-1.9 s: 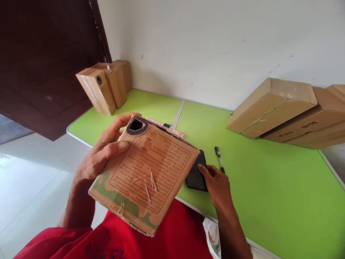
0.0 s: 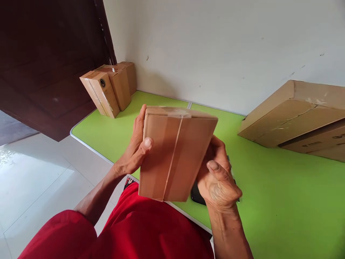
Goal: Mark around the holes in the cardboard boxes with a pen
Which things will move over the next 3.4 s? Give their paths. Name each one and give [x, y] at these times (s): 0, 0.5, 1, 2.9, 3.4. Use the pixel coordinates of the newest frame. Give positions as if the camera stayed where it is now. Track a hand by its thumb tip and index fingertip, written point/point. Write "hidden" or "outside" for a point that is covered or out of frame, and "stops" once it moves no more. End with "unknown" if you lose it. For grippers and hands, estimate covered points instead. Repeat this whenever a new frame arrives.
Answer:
cardboard box with green print: [175, 153] [159, 143] [115, 139] [93, 110] [93, 110]
plain cardboard box with corner hole: [291, 114] [291, 114] [291, 114] [330, 105] outside
right hand: [209, 158]/[204, 136] [192, 163]/[182, 153] [130, 145]/[125, 139] [297, 126]/[313, 128] [265, 120]/outside

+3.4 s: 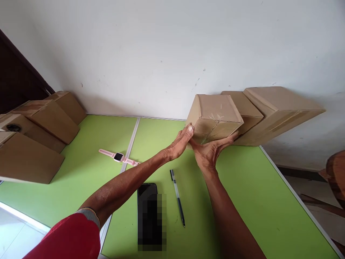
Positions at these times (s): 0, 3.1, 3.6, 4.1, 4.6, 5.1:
plain cardboard box with corner hole: [213, 119] hidden hidden outside hidden hidden
left hand: [192, 125]/[194, 124] [49, 224]/[33, 187] [53, 243]/[18, 197] [43, 220]/[71, 175] [37, 240]/[57, 189] [53, 225]/[68, 188]

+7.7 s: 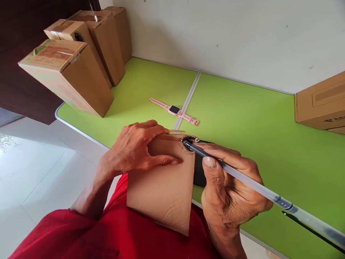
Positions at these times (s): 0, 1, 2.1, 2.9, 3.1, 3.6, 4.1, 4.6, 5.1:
plain cardboard box with corner hole: [161, 183] [158, 179] [157, 179] [152, 181] [150, 181] [149, 180] [155, 181] [159, 180] [158, 180]
black smartphone: [199, 171] [199, 171] [211, 168] [243, 191] [233, 175] [211, 168] [223, 171] [245, 171] [244, 175]
black and clear pen: [264, 191] [271, 154] [264, 157] stops
left hand: [176, 161]/[170, 137] [175, 156]/[165, 136] [174, 154]/[162, 135] [169, 146]/[157, 139] [162, 148]/[151, 144] [168, 145]/[150, 145] [178, 146]/[159, 137] stops
right hand: [205, 156]/[204, 149] [252, 157]/[263, 171] [205, 165]/[203, 163] [266, 167]/[196, 160] [254, 152]/[199, 155] [246, 156]/[183, 149] [255, 160]/[198, 151] [278, 160]/[220, 147] [276, 164]/[216, 151]

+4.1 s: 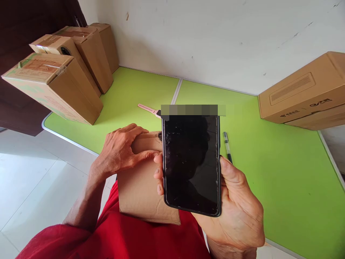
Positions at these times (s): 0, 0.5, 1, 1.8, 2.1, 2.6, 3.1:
black smartphone: [191, 163] [209, 161] [206, 164] hidden [209, 157] [209, 165] [209, 166]
left hand: [162, 146]/[147, 140] [160, 150]/[149, 137] [161, 148]/[148, 139] [159, 148]/[147, 139] [161, 151]/[148, 136] [160, 148]/[147, 136] [147, 138]/[143, 133]
right hand: [217, 152]/[176, 149] [234, 150]/[194, 144] [232, 153]/[190, 147] [216, 150]/[178, 149] [233, 145]/[197, 143] [213, 158]/[209, 158] [215, 164]/[214, 165]

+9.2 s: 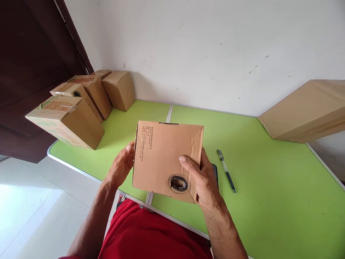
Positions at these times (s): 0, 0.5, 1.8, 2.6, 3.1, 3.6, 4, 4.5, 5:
cardboard box with black text and oval hole: [168, 161] [174, 169] [183, 167] [179, 173] [193, 165] [173, 164] [170, 168] [153, 192] [150, 183]
left hand: [131, 144]/[145, 141] [150, 153]/[149, 149] [170, 171]/[154, 150] [171, 167]/[154, 153] [171, 187]/[158, 156] [136, 162]/[139, 147] [137, 162]/[143, 147] [162, 179]/[163, 146] [137, 158]/[132, 139]
right hand: [178, 153]/[180, 143] [192, 158]/[188, 153] [177, 162]/[190, 149] [199, 161]/[194, 160] [215, 157]/[209, 156] [206, 169]/[207, 142] [198, 166]/[215, 137] [162, 192]/[164, 167] [166, 180]/[169, 173]

